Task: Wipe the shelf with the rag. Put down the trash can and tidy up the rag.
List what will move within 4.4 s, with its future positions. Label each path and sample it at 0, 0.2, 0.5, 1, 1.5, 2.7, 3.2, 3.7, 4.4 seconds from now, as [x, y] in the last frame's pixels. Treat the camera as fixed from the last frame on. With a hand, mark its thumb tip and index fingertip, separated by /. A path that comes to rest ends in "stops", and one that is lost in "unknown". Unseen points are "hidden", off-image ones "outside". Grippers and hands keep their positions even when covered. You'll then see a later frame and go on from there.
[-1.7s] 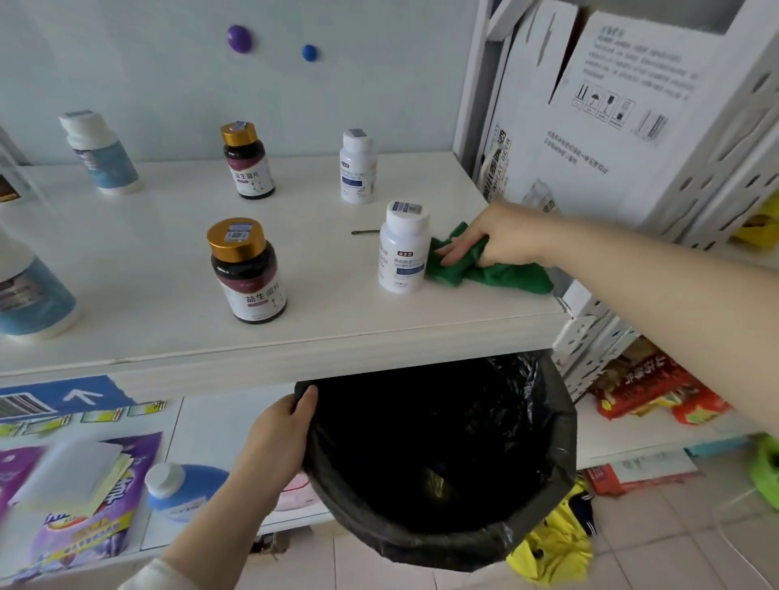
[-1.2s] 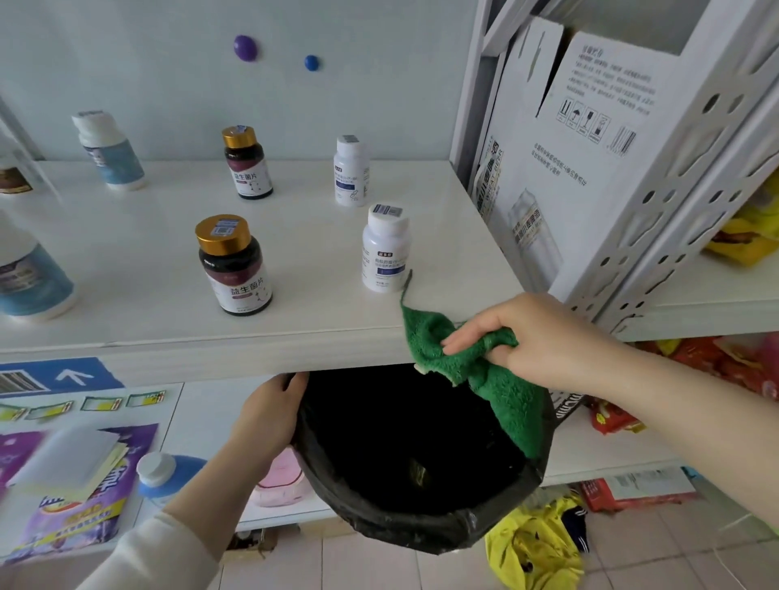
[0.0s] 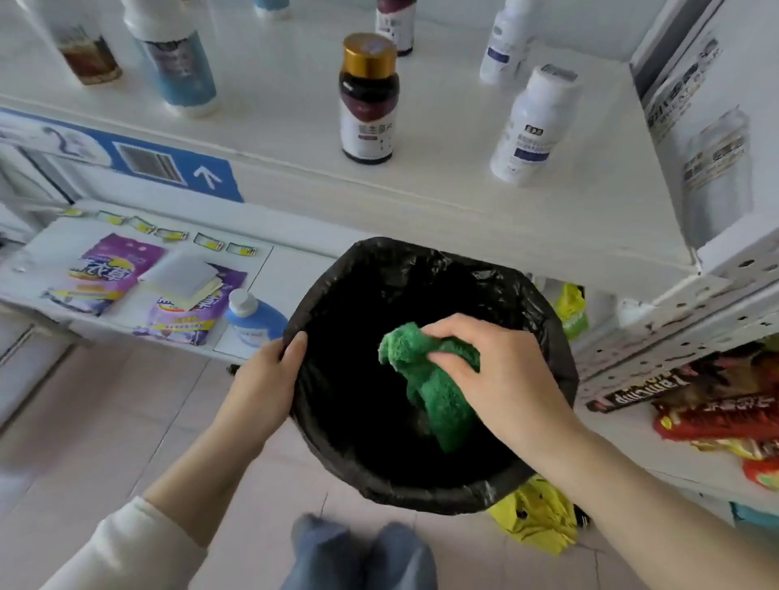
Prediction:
green rag: [432, 381] [299, 396] outside outside outside [6, 360] outside outside outside
trash can with black liner: [426, 375] [327, 401] [107, 453] outside outside [51, 366] [49, 373] stops
left hand: [302, 328]/[313, 352] [163, 385]/[180, 420] outside outside outside outside outside outside outside
right hand: [428, 348]/[417, 329] [285, 368]/[272, 344] outside outside outside [11, 356]/[7, 350] outside outside outside

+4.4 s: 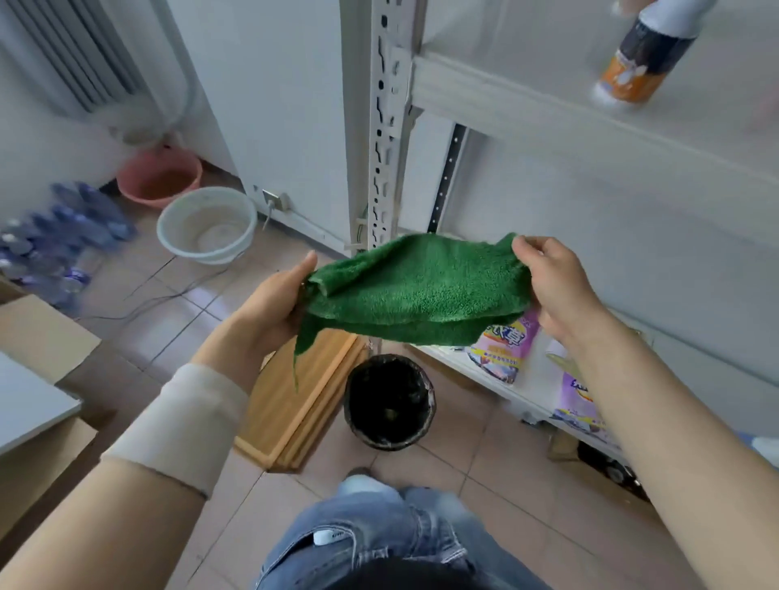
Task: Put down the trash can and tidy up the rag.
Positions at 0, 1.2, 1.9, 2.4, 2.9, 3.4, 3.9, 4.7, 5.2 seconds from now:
green rag: [417, 290] [384, 281] [400, 315] [405, 350] [419, 277] [379, 258] [418, 252] [468, 215] [473, 206]
left hand: [319, 251]/[342, 281] [409, 187]/[401, 223] [304, 252]/[364, 295] [330, 303]/[328, 272] [301, 229]/[297, 226] [271, 190]/[270, 194] [343, 169]/[334, 189] [439, 210]/[440, 180] [372, 185]/[379, 204]
right hand: [508, 235]/[511, 240] [419, 267]/[417, 277] [489, 252]/[459, 282] [496, 344]/[502, 307] [528, 252]/[527, 255] [494, 252]/[486, 256] [477, 205]/[486, 206] [482, 147]/[454, 134] [578, 153]/[556, 150]

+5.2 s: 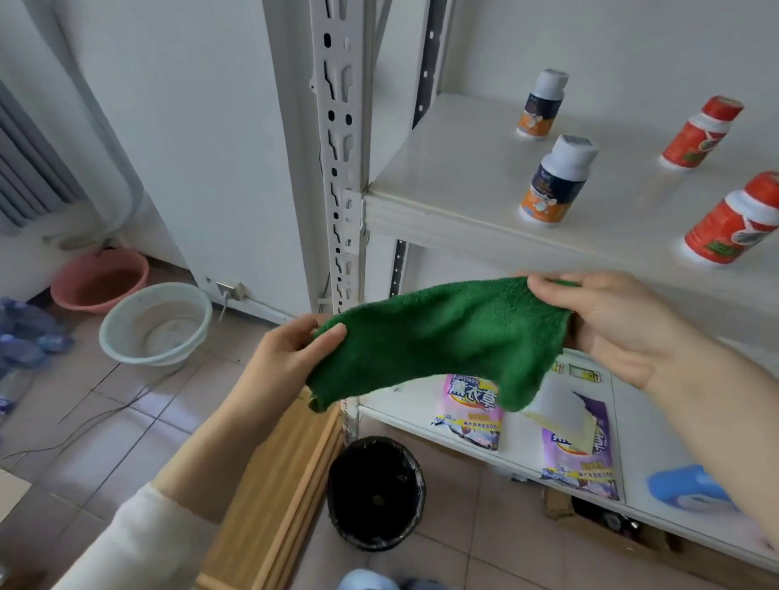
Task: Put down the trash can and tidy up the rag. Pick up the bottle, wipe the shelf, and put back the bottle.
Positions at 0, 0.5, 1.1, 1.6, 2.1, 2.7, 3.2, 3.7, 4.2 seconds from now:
green rag: [441, 335] [442, 217] [451, 220] [440, 187] [431, 159] [457, 196] [411, 194] [568, 175] [509, 181]
large white bottle with navy and orange label: [555, 182] [555, 182] [555, 182] [555, 182] [550, 179] [439, 66] [443, 72] [486, 148] [458, 71]
left hand: [344, 326]/[353, 341] [397, 64]/[466, 130] [471, 186]/[476, 166] [610, 156]/[576, 131] [580, 158]/[583, 127] [467, 26]/outside [469, 27]/outside [511, 118]/[513, 91] [483, 35]/outside
right hand: [521, 282]/[501, 276] [459, 171]/[445, 152] [536, 66]/[523, 75] unknown

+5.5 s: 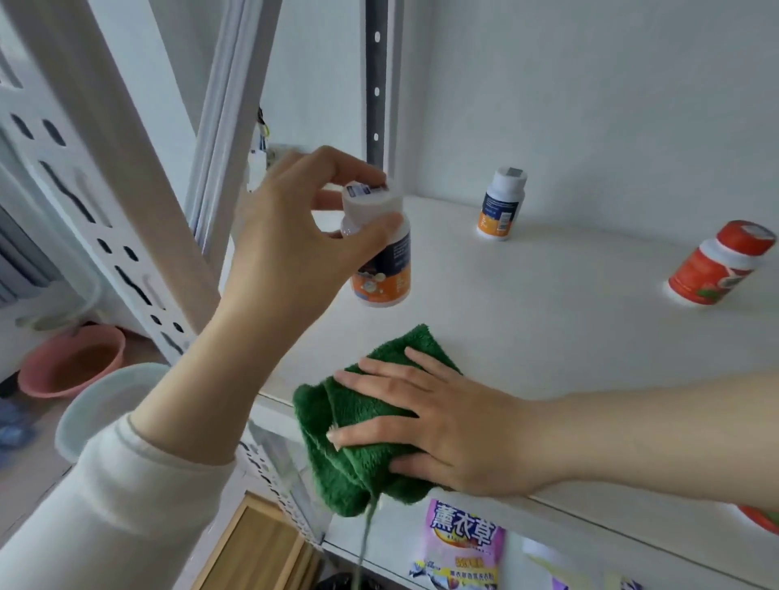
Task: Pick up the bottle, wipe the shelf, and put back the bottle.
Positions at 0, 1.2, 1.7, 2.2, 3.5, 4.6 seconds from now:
green rag: [371, 423] [559, 264] [499, 279] [533, 293] [719, 385] [620, 269]
large white bottle with navy and orange label: [379, 243] [500, 331] stops
small white bottle with navy and orange label: [500, 203] [506, 204] [481, 131] [488, 193] [586, 221] [586, 221]
small red bottle: [718, 263] [718, 263] [718, 263] [718, 263] [720, 264] [659, 157]
left hand: [396, 212]/[386, 175] [528, 194]/[521, 167] [489, 98]/[484, 81] [502, 172]/[501, 152] [765, 255]/[753, 227] [709, 122]/[678, 97]
right hand: [381, 451]/[329, 420] [542, 256]/[556, 234] [493, 300]/[459, 265] [512, 311]/[487, 267] [725, 426]/[665, 365] [606, 250]/[591, 238]

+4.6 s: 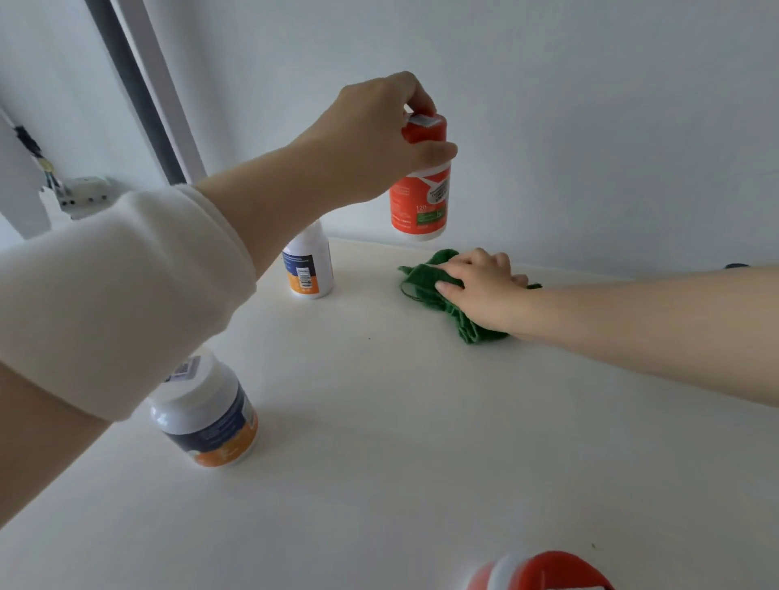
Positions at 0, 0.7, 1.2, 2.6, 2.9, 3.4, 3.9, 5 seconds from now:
green rag: [456, 294] [538, 311] [499, 377] [554, 342] [573, 406] [513, 447] [585, 472] outside
small red bottle: [420, 179] [443, 208] [450, 235] [479, 275] stops
large red bottle: [544, 574] [544, 574] [544, 574] [544, 574] [544, 574] [394, 487] [238, 391] [117, 528]
left hand: [456, 136]/[435, 106] [476, 175]/[461, 142] [479, 207]/[467, 178] [521, 254]/[499, 207] outside/[737, 470] [499, 543]/[445, 427] [212, 304]/[201, 263] [88, 397]/[106, 342]
right hand: [435, 276]/[428, 261] [526, 284]/[506, 281] [500, 375]/[447, 353] [563, 348]/[525, 309] [559, 388]/[515, 337] [520, 476]/[458, 407] [599, 457]/[552, 392] outside

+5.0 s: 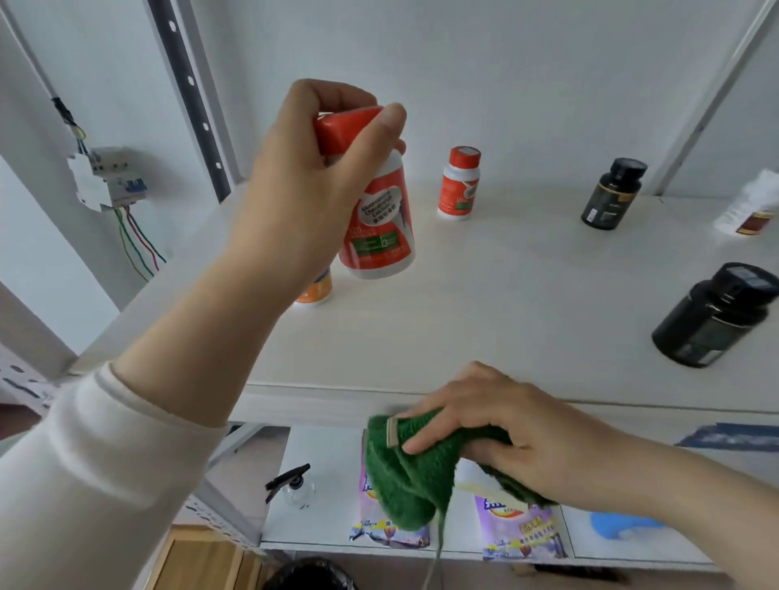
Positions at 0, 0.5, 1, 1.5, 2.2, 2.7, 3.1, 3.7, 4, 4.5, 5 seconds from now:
green rag: [432, 462] [481, 371] [553, 324] outside [688, 353] [654, 290] [595, 264] [686, 277] [748, 342] [687, 281] [602, 213]
large red bottle: [369, 195] [447, 221] [468, 267] [468, 278] stops
large black bottle: [713, 315] [713, 315] [713, 315] [713, 315] [689, 215] [658, 196] [613, 188] [624, 275] [637, 306] [636, 329] [636, 329]
small black bottle: [612, 193] [612, 193] [612, 193] [612, 193] [612, 193] [612, 193] [612, 193] [612, 193] [612, 193] [612, 193] [602, 138]
left hand: [392, 104]/[376, 103] [490, 147]/[463, 138] [504, 227]/[478, 205] [603, 228]/[554, 164] outside/[762, 133] [778, 132]/[740, 110] [732, 120]/[693, 98] [739, 230]/[705, 203] [742, 280]/[738, 244] [754, 158]/[696, 121] [624, 109]/[608, 87]
right hand: [443, 443]/[392, 446] [494, 379]/[457, 352] [569, 326]/[545, 294] outside [681, 347]/[650, 307] [646, 281]/[620, 253] [591, 256]/[566, 233] [681, 273]/[654, 242] [719, 357]/[709, 322] [676, 278]/[656, 245] [598, 206]/[579, 191]

